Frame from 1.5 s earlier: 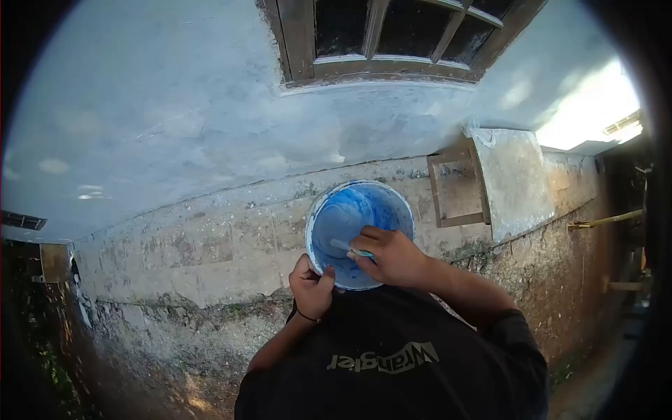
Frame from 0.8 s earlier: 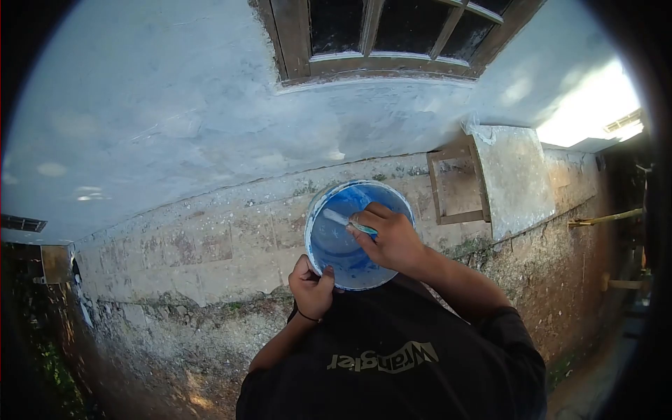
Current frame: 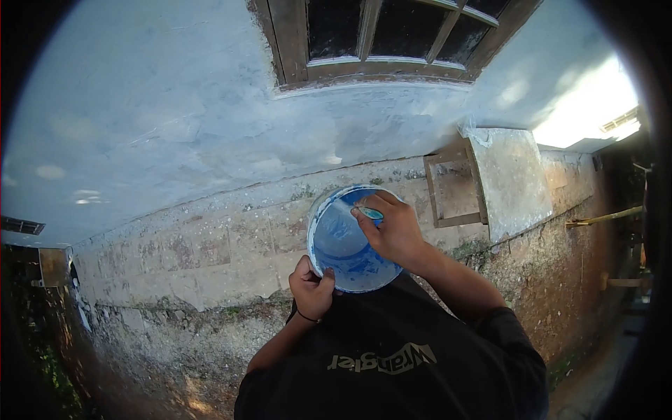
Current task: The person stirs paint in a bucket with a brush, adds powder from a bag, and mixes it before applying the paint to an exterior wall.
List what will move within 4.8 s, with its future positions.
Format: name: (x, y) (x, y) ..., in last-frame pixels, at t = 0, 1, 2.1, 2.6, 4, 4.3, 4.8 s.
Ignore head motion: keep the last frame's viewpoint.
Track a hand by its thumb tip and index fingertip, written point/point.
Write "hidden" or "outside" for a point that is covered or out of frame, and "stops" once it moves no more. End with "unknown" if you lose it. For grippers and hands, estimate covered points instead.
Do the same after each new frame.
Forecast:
white bucket of light blue paint: (359, 238) (355, 242) (356, 243) (363, 251) (374, 239) (376, 236) (374, 231)
paintbrush with teal handle: (362, 212) (355, 250) (351, 252) (351, 262) (386, 222) (360, 236) (365, 240)
left hand: (330, 265)/(325, 269) (323, 266)/(320, 270) (325, 267)/(320, 271) (331, 274)/(326, 279) (342, 260)/(337, 265) (345, 257)/(339, 262) (342, 253)/(336, 257)
right hand: (358, 214)/(361, 207) (364, 258)/(361, 248) (356, 258)/(355, 248) (358, 268)/(358, 258) (389, 233)/(390, 223) (364, 243)/(364, 234) (371, 249)/(373, 239)

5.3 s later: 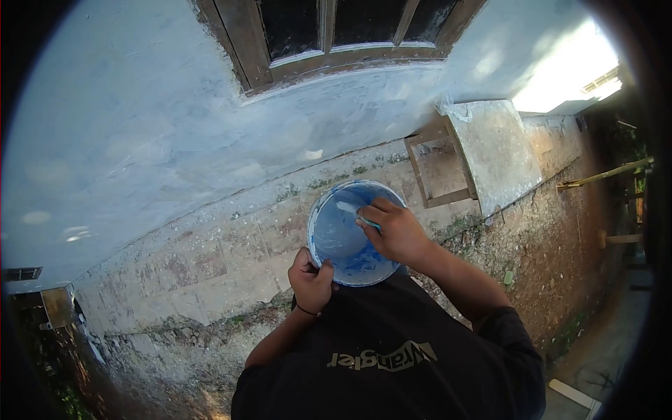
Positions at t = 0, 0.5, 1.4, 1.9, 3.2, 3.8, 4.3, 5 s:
white bucket of light blue paint: (359, 233) (357, 230) (352, 251) (358, 249) (432, 195) (442, 183) (418, 177) (402, 183)
paintbrush with teal handle: (357, 214) (366, 218) (346, 240) (365, 246) (443, 190) (446, 168) (441, 158) (424, 169)
left hand: (326, 257)/(325, 258) (328, 258)/(325, 260) (322, 277)/(314, 286) (331, 274)/(321, 283) (412, 229)/(406, 240) (435, 213)/(433, 223) (400, 210)/(397, 223) (389, 213)/(381, 227)
right hand: (363, 227)/(362, 216) (373, 231)/(372, 220) (360, 255)/(353, 246) (371, 257)/(369, 247) (457, 202)/(450, 193) (450, 172)/(449, 167) (452, 151)/(447, 144) (436, 164)/(435, 159)

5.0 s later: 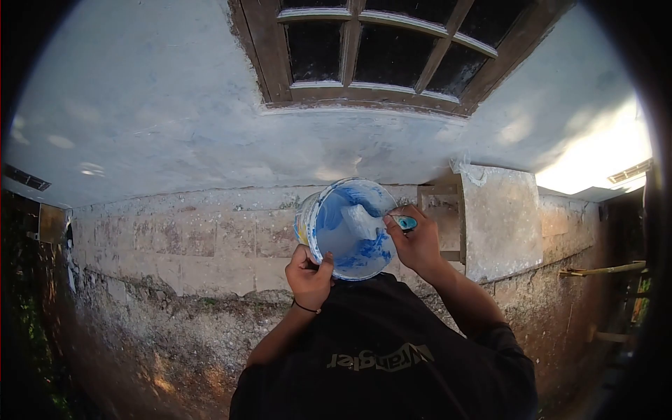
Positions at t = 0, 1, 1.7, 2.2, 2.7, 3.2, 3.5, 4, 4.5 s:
white bucket of light blue paint: (350, 229) (351, 237) (355, 242) (361, 247) (373, 252) (377, 254) (381, 253) stops
paintbrush with teal handle: (376, 222) (371, 227) (359, 239) (359, 249) (383, 242) (395, 238) (394, 239) (379, 238) (384, 238)
left hand: (329, 251)/(317, 261) (334, 257)/(323, 267) (334, 265)/(323, 275) (337, 269)/(324, 278) (346, 272)/(333, 279) (353, 268)/(340, 278) (353, 264)/(341, 273) (352, 271)/(345, 276) (353, 266)/(347, 272)
right hand: (389, 220)/(392, 215) (375, 222)/(380, 219) (362, 244)/(366, 239) (363, 255)/(367, 250) (387, 251)/(390, 245) (399, 251)/(402, 242) (397, 251)/(399, 244) (383, 241)/(386, 234) (386, 242)/(394, 241)

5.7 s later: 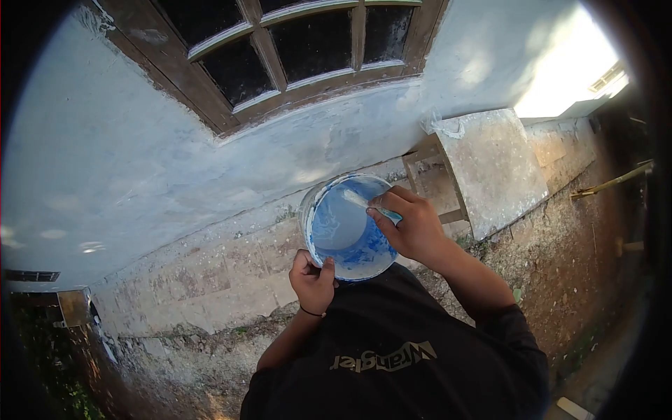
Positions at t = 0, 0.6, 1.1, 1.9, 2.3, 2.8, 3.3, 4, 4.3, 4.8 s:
white bucket of light blue paint: (352, 227) (342, 226) (341, 222) (328, 232) (322, 238) (316, 233) (315, 238) (319, 249) (319, 251) (308, 240)
paintbrush with teal handle: (369, 205) (352, 209) (344, 222) (327, 238) (325, 222) (329, 231) (318, 246) (317, 260) (331, 246) (313, 227)
left hand: (329, 256)/(321, 264) (316, 257)/(307, 264) (316, 254)/(304, 261) (303, 255)/(298, 260) (299, 262)/(292, 269) (291, 259)/(284, 266) (292, 263)/(286, 270) (295, 272)/(289, 280) (295, 274)/(290, 280) (290, 266)/(288, 266)
right hand: (374, 214)/(377, 205) (354, 220)/(354, 212) (353, 239)/(347, 230) (321, 227)/(326, 220) (314, 219)/(317, 212) (320, 234)/(324, 226) (311, 249)/(309, 240) (310, 263)/(309, 255) (322, 255)/(325, 248) (314, 213)/(313, 202)

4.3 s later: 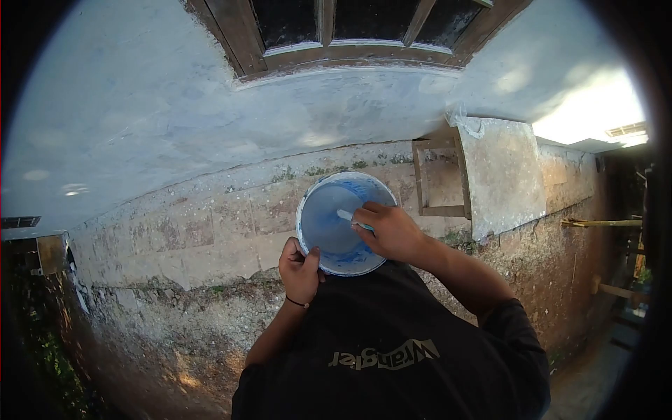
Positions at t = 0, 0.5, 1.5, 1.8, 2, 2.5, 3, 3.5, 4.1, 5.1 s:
white bucket of light blue paint: (349, 224) (331, 208) (316, 203) (315, 205) (316, 206) (317, 205) (317, 206) (317, 206) (310, 211) (404, 193)
paintbrush with teal handle: (353, 219) (336, 195) (313, 189) (313, 189) (313, 189) (313, 189) (313, 189) (313, 189) (313, 189) (417, 177)
dark-stained bucket of murky water: hidden hidden (349, 201) (349, 203) (349, 208) (341, 214) (338, 212) (337, 213) (353, 208) hidden
left hand: (317, 245)/(309, 252) (306, 235)/(304, 234) (312, 215)/(310, 211) (312, 216)/(310, 214) (313, 217)/(311, 215) (316, 218)/(314, 215) (316, 218)/(314, 216) (315, 219)/(313, 217) (306, 223)/(302, 220) (386, 214)/(384, 216)
right hand: (355, 229)/(358, 222) (351, 181)/(355, 168) (361, 199)/(359, 197) (359, 202)/(357, 200) (361, 207)/(358, 204) (352, 214)/(351, 213) (346, 214)/(348, 214) (345, 215)/(347, 216) (364, 209)/(362, 206) (429, 175)/(432, 162)

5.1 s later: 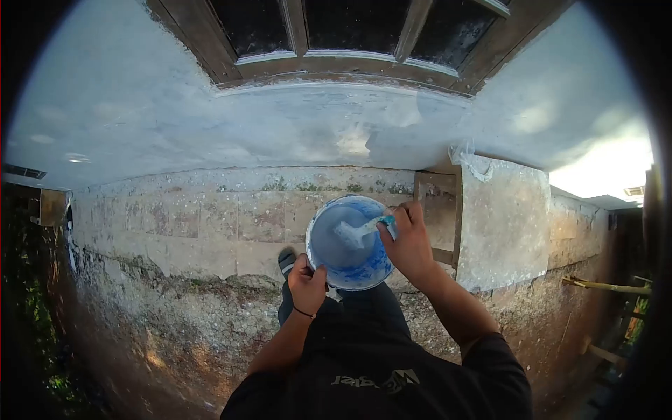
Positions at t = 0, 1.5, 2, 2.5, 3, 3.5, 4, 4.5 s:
white bucket of light blue paint: (353, 243) (268, 280) (277, 281) (289, 285) (295, 287) (297, 288) (321, 291) (326, 304)
paintbrush with teal handle: (364, 229) (252, 270) (262, 285) (283, 292) (306, 286) (307, 267) (310, 277) (305, 290)
left hand: (324, 262)/(321, 265) (230, 297)/(226, 299) (238, 300)/(236, 301) (249, 304)/(246, 306) (254, 304)/(248, 309) (257, 309)/(254, 311) (283, 317)/(280, 319) (285, 327)/(284, 325)
right hand: (383, 227)/(390, 211) (239, 287)/(246, 276) (256, 299)/(260, 288) (281, 305)/(287, 294) (308, 301)/(311, 292) (306, 288)/(309, 277) (311, 294)/(313, 286) (306, 307)/(310, 296)

